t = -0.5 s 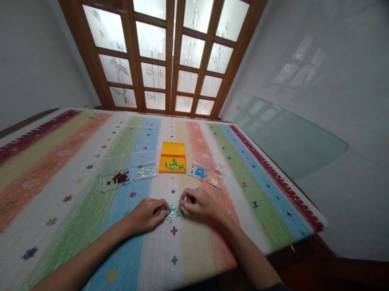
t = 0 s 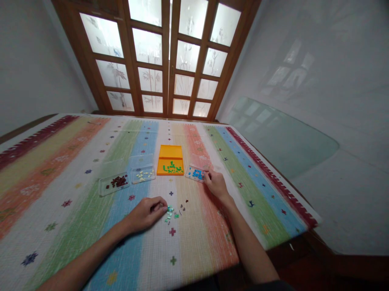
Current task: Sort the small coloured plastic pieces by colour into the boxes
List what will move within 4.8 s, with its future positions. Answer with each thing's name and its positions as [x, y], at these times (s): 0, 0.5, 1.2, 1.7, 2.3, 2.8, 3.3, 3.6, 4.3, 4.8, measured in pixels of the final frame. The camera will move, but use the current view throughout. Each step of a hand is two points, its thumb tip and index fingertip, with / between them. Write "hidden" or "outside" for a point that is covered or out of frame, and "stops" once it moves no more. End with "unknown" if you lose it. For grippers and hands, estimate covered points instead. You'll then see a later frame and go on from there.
small blue plastic piece: hidden [168, 201] [193, 178] [199, 175] hidden hidden hidden hidden hidden hidden
small brown plastic piece: [187, 200] [187, 200] [187, 200] [187, 200] [187, 201] [168, 203] [125, 176] [119, 178] hidden hidden
small brown plastic piece: hidden hidden hidden hidden [184, 209] [184, 209] [184, 209] [184, 209] [182, 207] [171, 205]
left hand: [167, 209]/[166, 212] [167, 203]/[166, 205] [167, 207]/[167, 209] [165, 211]/[168, 211] [165, 211]/[167, 212] [167, 205]/[168, 206] [126, 179]/[126, 178] [119, 180]/[119, 177] [166, 211]/[171, 209] [169, 208]/[172, 206]
right hand: [204, 173]/[201, 174] [169, 205]/[167, 203] [195, 179]/[192, 179] [201, 174]/[200, 173] [190, 203]/[186, 203] [168, 204]/[169, 207] [185, 213]/[179, 198] [185, 210]/[181, 205] [187, 209]/[181, 209] [170, 209]/[172, 205]

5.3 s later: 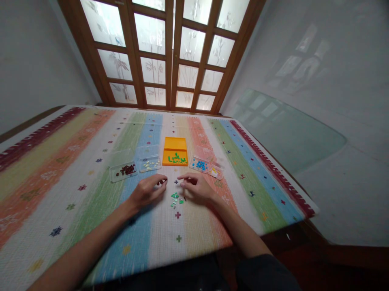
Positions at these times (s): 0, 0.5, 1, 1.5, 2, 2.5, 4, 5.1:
small brown plastic piece: [167, 181] [126, 166] hidden hidden hidden hidden hidden hidden
small brown plastic piece: [185, 200] [185, 200] [184, 200] [176, 194] [157, 172] [129, 163] hidden hidden
small brown plastic piece: hidden hidden hidden hidden hidden [180, 196] [178, 192] [139, 166]
left hand: [163, 183]/[166, 181] [125, 168]/[125, 167] [124, 168]/[127, 164] [173, 196]/[176, 194] [154, 176]/[155, 176] [129, 165]/[131, 163] [175, 196]/[179, 195] [139, 168]/[140, 168]
right hand: [180, 187]/[177, 184] [187, 203]/[184, 199] [188, 201]/[184, 201] [178, 195]/[178, 196] [180, 201]/[180, 200] [182, 197]/[182, 197] [178, 193]/[178, 193] [181, 198]/[175, 198]

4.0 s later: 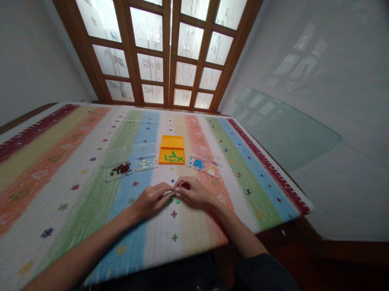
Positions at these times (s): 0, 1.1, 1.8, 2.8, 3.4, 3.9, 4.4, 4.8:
small brown plastic piece: [174, 191] [134, 165] [118, 164] hidden hidden hidden hidden hidden
small green plastic piece: hidden hidden [174, 196] [178, 182] [175, 166] hidden hidden hidden
small green plastic piece: hidden hidden hidden hidden [167, 187] [164, 180] [181, 159] [182, 161]
left hand: [171, 195]/[175, 194] [134, 168]/[135, 167] [115, 165]/[116, 164] [167, 204]/[166, 206] [166, 188]/[166, 189] [164, 179]/[166, 183] [166, 199]/[169, 196] [166, 197]/[166, 199]
right hand: [174, 192]/[175, 192] [177, 197]/[171, 197] [176, 201]/[174, 197] [181, 182]/[180, 183] [177, 169]/[173, 168] [166, 182]/[166, 182] [183, 160]/[180, 159] [185, 165]/[181, 164]

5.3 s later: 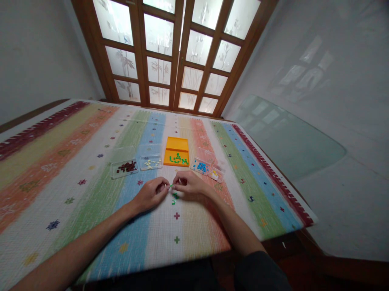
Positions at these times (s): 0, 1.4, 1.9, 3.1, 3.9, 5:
small green plastic piece: hidden hidden [174, 193] [175, 178] [180, 166] hidden
left hand: [168, 188]/[168, 189] [171, 196]/[170, 198] [171, 197]/[171, 199] [169, 188]/[170, 188] [170, 194]/[170, 190] [171, 197]/[171, 198]
right hand: [173, 189]/[174, 188] [180, 194]/[171, 195] [179, 191]/[176, 191] [176, 177]/[176, 179] [180, 169]/[180, 171] [181, 200]/[178, 199]

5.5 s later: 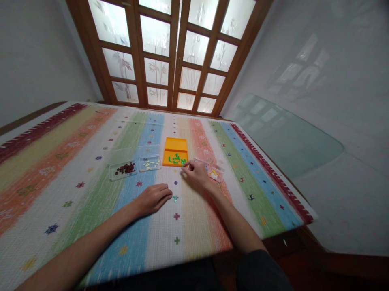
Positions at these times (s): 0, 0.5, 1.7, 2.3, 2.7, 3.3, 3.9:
small green plastic piece: [182, 167] [185, 160] hidden hidden hidden hidden hidden
small green plastic piece: hidden hidden hidden [172, 192] [170, 186] [185, 160] hidden
left hand: [170, 196]/[171, 199] [168, 189]/[169, 191] [170, 198]/[175, 198] [170, 194]/[171, 196] [168, 189]/[168, 189] [175, 203]/[172, 204] [172, 199]/[173, 203]
right hand: [184, 170]/[183, 170] [186, 163]/[184, 161] [188, 163]/[187, 165] [178, 189]/[174, 188] [170, 188]/[171, 191] [184, 161]/[183, 161] [183, 181]/[176, 181]

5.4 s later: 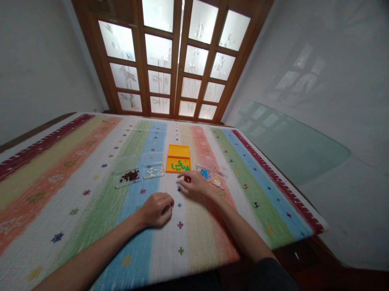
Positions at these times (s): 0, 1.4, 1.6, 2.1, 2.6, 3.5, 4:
small blue plastic piece: hidden [199, 172] [207, 171] hidden hidden hidden hidden
left hand: [170, 207]/[172, 210] [173, 206]/[171, 210] [173, 206]/[171, 210] [173, 205]/[171, 210] [173, 205]/[171, 210] [118, 160]/[111, 154] unknown
right hand: [180, 182]/[177, 179] [201, 174]/[199, 175] [207, 171]/[206, 172] [182, 189]/[186, 193] stops

